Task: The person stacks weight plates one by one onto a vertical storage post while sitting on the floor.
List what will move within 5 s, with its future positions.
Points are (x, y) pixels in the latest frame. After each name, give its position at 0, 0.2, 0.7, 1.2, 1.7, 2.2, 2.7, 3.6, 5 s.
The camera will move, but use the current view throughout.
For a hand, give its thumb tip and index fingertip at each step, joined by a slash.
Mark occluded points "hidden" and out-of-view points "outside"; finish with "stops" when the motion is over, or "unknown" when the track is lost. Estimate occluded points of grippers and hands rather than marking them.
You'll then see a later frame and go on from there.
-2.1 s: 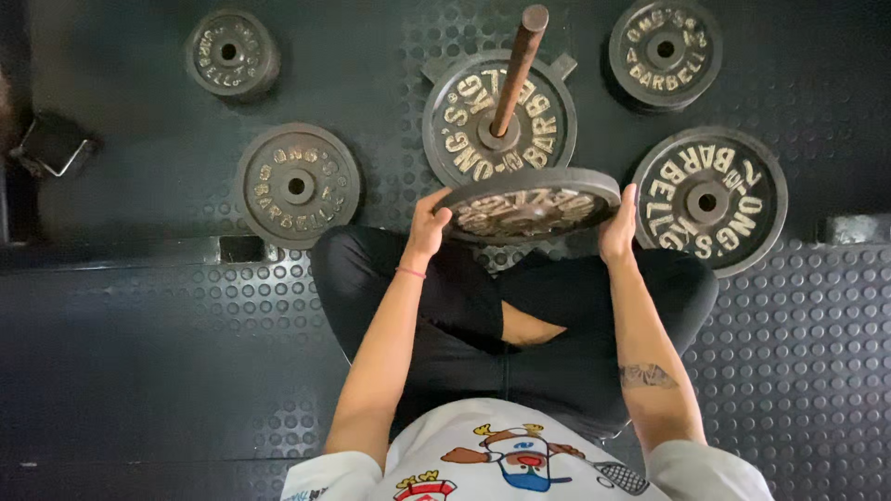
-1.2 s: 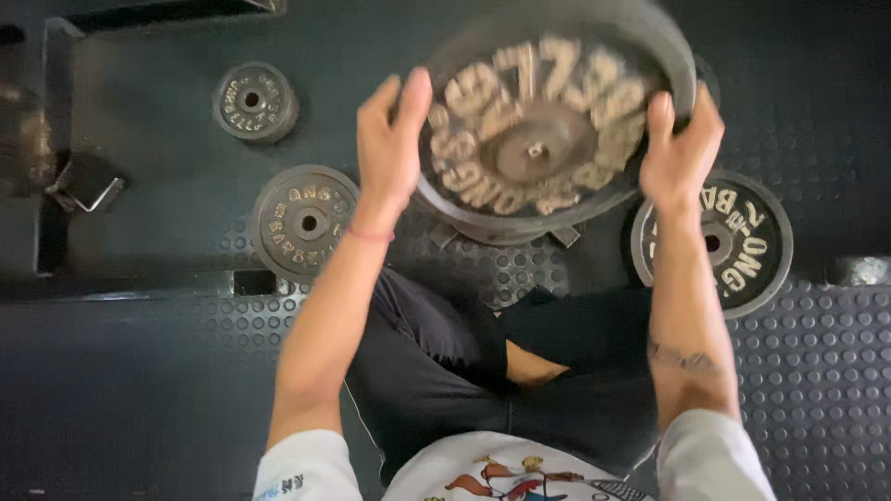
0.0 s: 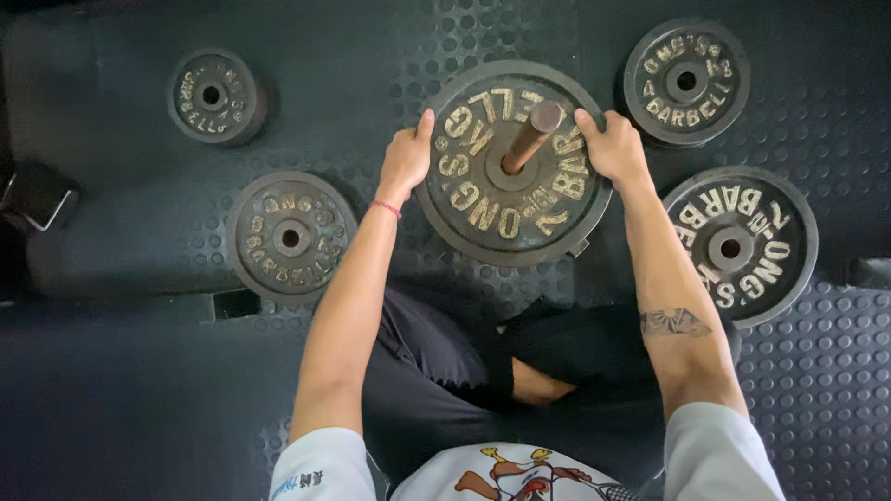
7.5 kg iron weight plate: (731, 248) (731, 248) (731, 248) (731, 248) (731, 248) (731, 248) (731, 248) (709, 243) (700, 273)
left hand: (425, 116)/(431, 156) (429, 122)/(434, 160) (435, 123)/(433, 156) (440, 117)/(430, 152) (435, 127)/(429, 161) (431, 176)/(431, 204) (400, 252)/(402, 269) (437, 251)/(428, 265) (440, 275)/(430, 286)
right hand: (578, 113)/(596, 130) (570, 121)/(587, 140) (581, 137)/(588, 153) (556, 149)/(584, 179) (500, 250)/(509, 231) (495, 260)/(503, 247) (498, 258)/(506, 250) (784, 226)/(805, 225) (806, 276)/(797, 311)

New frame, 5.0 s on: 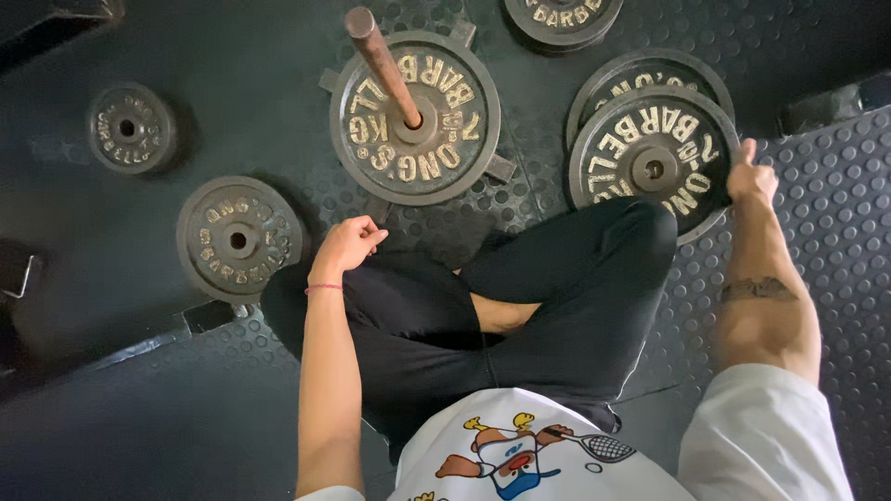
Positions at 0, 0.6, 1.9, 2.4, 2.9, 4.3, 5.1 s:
7.5 kg iron weight plate: (654, 168) (666, 150) (617, 152) (601, 183) (583, 199) (485, 232) (492, 199)
left hand: (383, 232)/(378, 245) (387, 237)/(376, 247) (391, 243)/(381, 254) (397, 247)/(387, 254) (397, 252)/(386, 259) (449, 244)/(441, 208) (425, 230)/(412, 228)
right hand: (748, 136)/(754, 176) (749, 100)/(771, 134) (722, 81)/(747, 118) (705, 146)/(722, 186) (657, 163)/(679, 205) (440, 196)/(463, 218) (584, 148)/(578, 165)

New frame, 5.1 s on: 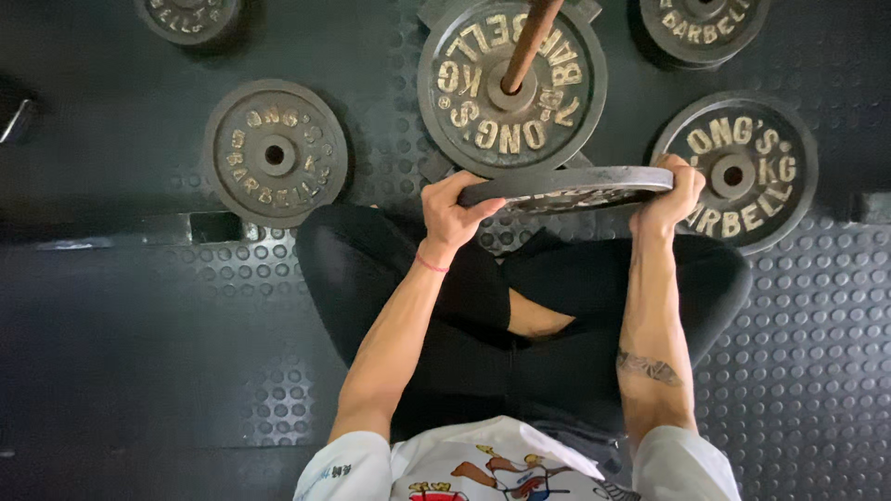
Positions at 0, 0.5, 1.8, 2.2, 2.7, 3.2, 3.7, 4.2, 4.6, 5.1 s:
7.5 kg iron weight plate: (568, 189) (571, 139) (533, 83) (528, 90) (546, 62) outside outside (553, 3) (526, 65) (521, 78)
left hand: (508, 196)/(488, 192) (486, 152)/(467, 139) (409, 86)/(431, 82) (385, 90)/(418, 74) (368, 75)/(408, 47) outside outside (416, 14)/outside (420, 71)/(410, 57) (414, 82)/(411, 78)
right hand: (676, 167)/(664, 182) (719, 120)/(699, 145) (686, 40)/(662, 54) (689, 87)/(622, 55) (744, 85)/(673, 11) outside outside (676, 9)/outside (612, 64)/(617, 52) (601, 76)/(604, 69)

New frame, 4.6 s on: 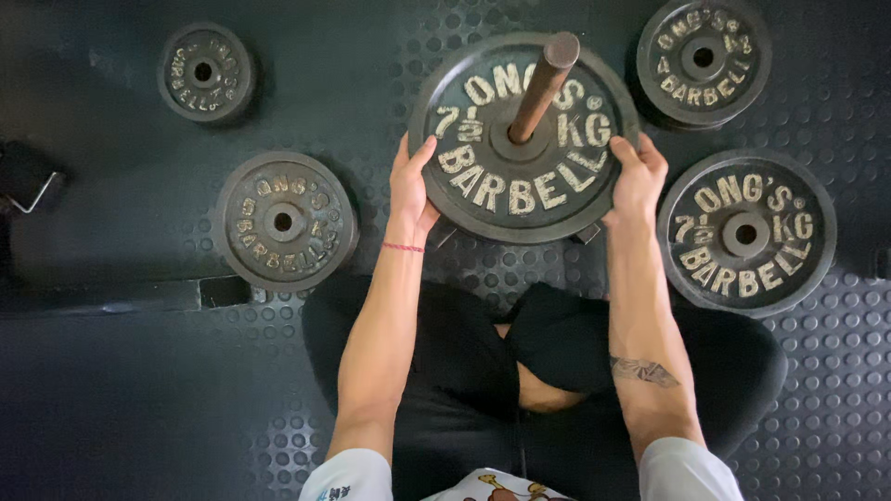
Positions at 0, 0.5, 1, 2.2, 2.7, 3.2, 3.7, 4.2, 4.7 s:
7.5 kg iron weight plate: (745, 234) (745, 234) (745, 234) (745, 234) (745, 234) (745, 234) (726, 236) (725, 234) (765, 245)
left hand: (418, 141)/(410, 126) (415, 146)/(413, 140) (427, 141)/(427, 138) (436, 151)/(421, 145) (357, 142)/(358, 147) (497, 173)/(496, 174) (512, 166)/(504, 170) (488, 170)/(481, 175) (475, 175)/(470, 182)
right hand: (606, 136)/(611, 125) (598, 142)/(601, 135) (627, 153)/(645, 140) (483, 244)/(500, 230) (485, 247)/(499, 234) (727, 180)/(730, 157) (788, 189)/(808, 179) (792, 183)/(810, 181) (880, 200)/outside

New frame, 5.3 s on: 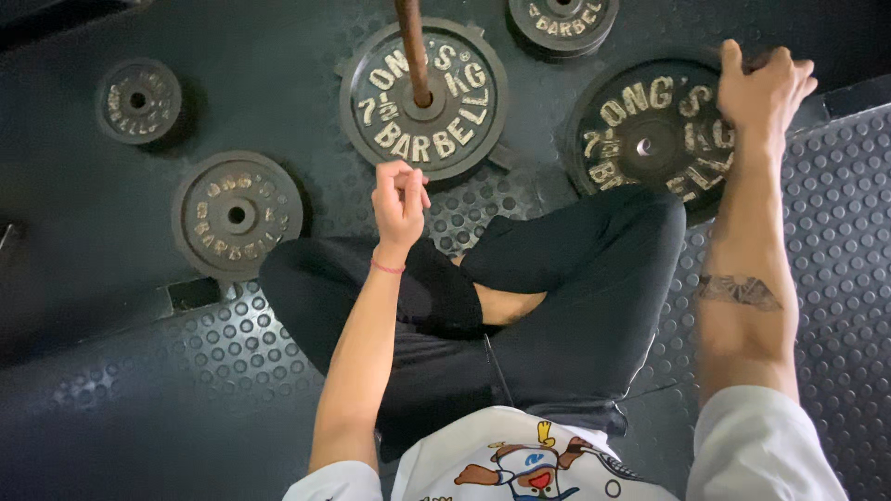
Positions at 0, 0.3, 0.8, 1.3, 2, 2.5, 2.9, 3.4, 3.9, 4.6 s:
7.5 kg iron weight plate: (649, 143) (651, 146) (598, 153) (556, 168) (502, 170) (503, 174) (492, 169) (499, 166) (456, 92) (452, 70)
left hand: (415, 174)/(414, 175) (442, 181)/(440, 187) (466, 205)/(449, 203) (478, 208)/(464, 176) (440, 178)/(427, 178) (436, 189)/(430, 184) (430, 184)/(412, 187) (421, 190)/(412, 178) (366, 116)/(363, 125) (357, 105)/(355, 121)
right hand: (729, 45)/(752, 67) (752, 72)/(753, 86) (592, 131)/(613, 86) (550, 162)/(546, 112) (576, 148)/(577, 140) (578, 100)/(551, 141) (614, 116)/(576, 139) (639, 104)/(577, 145) (601, 23)/(554, 81) (578, 16)/(541, 41)

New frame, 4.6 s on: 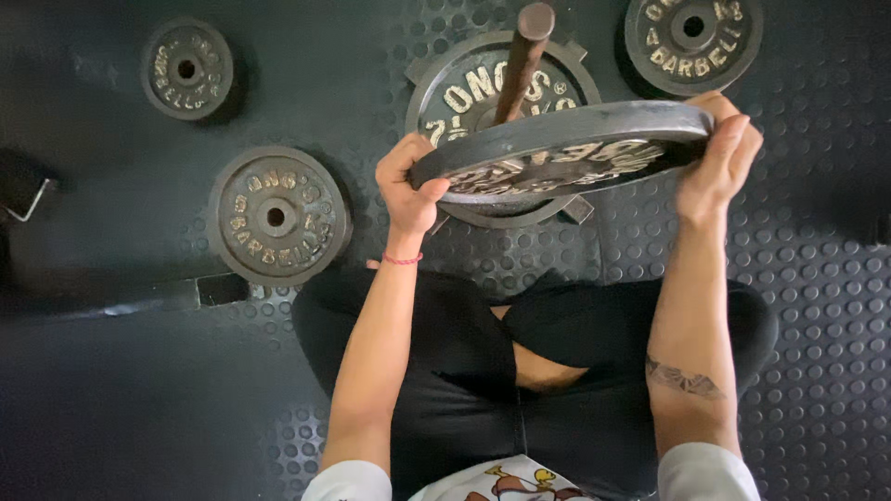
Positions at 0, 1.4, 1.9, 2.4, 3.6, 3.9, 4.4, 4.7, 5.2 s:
7.5 kg iron weight plate: (562, 152) (525, 137) (520, 131) (517, 135) (499, 140) (496, 141) (555, 127) (552, 124) (549, 88)
left hand: (440, 182)/(430, 180) (411, 144)/(417, 136) (426, 136)/(398, 164) (357, 182)/(378, 151) (330, 130)/(357, 172) (344, 123)/(355, 171) (395, 179)/(427, 147) (395, 165)/(431, 132) (349, 152)/(413, 99)
right hand: (744, 122)/(675, 120) (700, 107)/(637, 86) (683, 84)/(649, 80) (638, 76)/(642, 82) (648, 111)/(630, 94) (664, 90)/(632, 105) (713, 94)/(682, 60) (734, 109)/(678, 65) (728, 76)/(675, 31)

